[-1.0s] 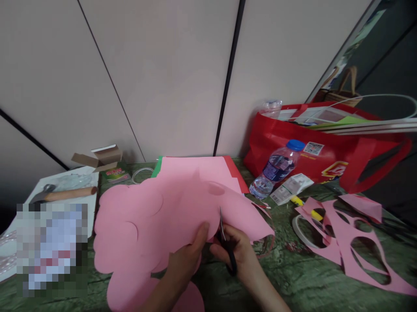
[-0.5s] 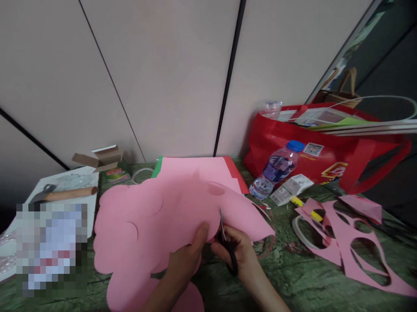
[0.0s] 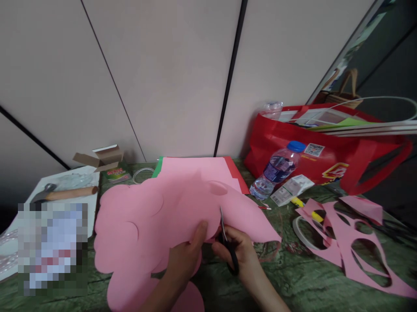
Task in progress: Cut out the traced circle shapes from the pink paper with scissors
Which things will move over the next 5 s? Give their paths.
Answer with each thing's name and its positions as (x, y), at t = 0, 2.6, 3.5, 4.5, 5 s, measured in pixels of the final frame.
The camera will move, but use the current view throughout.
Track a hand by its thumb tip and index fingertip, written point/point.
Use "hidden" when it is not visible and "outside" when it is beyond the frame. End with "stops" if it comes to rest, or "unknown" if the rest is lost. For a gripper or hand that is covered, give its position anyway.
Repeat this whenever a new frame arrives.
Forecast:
left hand: (197, 222)/(194, 221) (204, 227)/(200, 249) (205, 225)/(200, 251) (208, 226)/(205, 245) (208, 225)/(203, 250)

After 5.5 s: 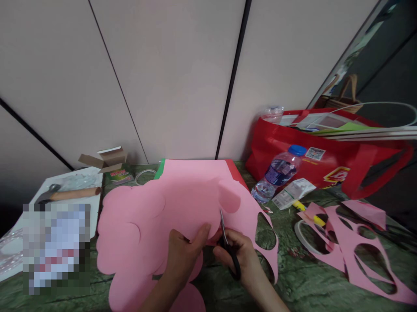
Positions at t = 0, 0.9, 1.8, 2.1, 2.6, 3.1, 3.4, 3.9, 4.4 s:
pink paper sheet with cut-out holes: (242, 220) (243, 220) (239, 224) (241, 225) (248, 225) stops
left hand: (207, 225)/(199, 253) (206, 224)/(197, 254) (207, 221)/(203, 246) (211, 226)/(209, 250) (213, 226)/(211, 251) (215, 228)/(211, 249) (215, 229)/(211, 245) stops
right hand: (208, 250)/(213, 247) (208, 251)/(214, 251) (203, 257)/(210, 258) (205, 259)/(212, 252) (210, 258)/(213, 245) (208, 263)/(215, 248) (208, 260)/(217, 251) (210, 259)/(215, 252) (209, 258)/(214, 251)

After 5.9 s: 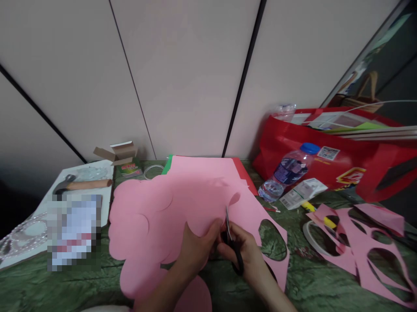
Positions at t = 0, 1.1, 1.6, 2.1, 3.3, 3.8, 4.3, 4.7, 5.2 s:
left hand: (220, 219)/(216, 238) (223, 220)/(219, 236) (222, 221)/(219, 236) (223, 221)/(218, 235) (220, 220)/(218, 245) (218, 219)/(217, 244) (221, 219)/(217, 239) (222, 220)/(218, 237) (222, 220)/(219, 227)

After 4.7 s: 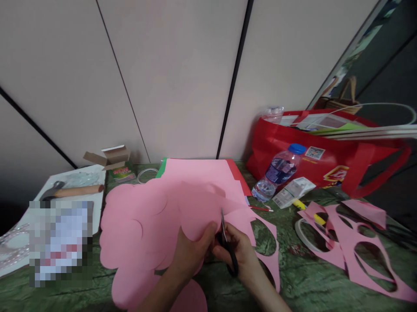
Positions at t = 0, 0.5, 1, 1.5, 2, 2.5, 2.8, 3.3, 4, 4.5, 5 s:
left hand: (215, 222)/(212, 240) (216, 223)/(213, 230) (215, 222)/(213, 235) (213, 222)/(212, 245) (211, 219)/(212, 247) (216, 222)/(210, 248) (215, 224)/(210, 248) (216, 223)/(212, 243) (213, 222)/(210, 247) (212, 221)/(207, 250) (210, 220)/(205, 251)
right hand: (209, 255)/(214, 239) (210, 254)/(214, 242) (210, 253)/(214, 242) (210, 252)/(215, 245) (210, 251)/(214, 246) (213, 247)/(214, 236) (210, 252)/(215, 236) (211, 246)/(215, 238) stops

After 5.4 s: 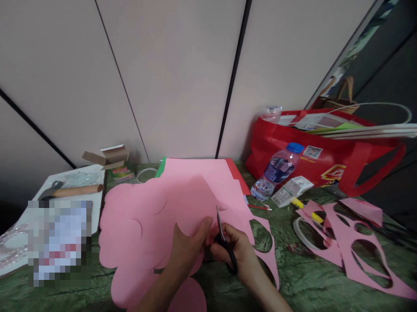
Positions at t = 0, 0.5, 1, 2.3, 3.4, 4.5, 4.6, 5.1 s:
left hand: (212, 218)/(206, 242) (216, 221)/(213, 230) (214, 221)/(210, 239) (210, 216)/(206, 243) stops

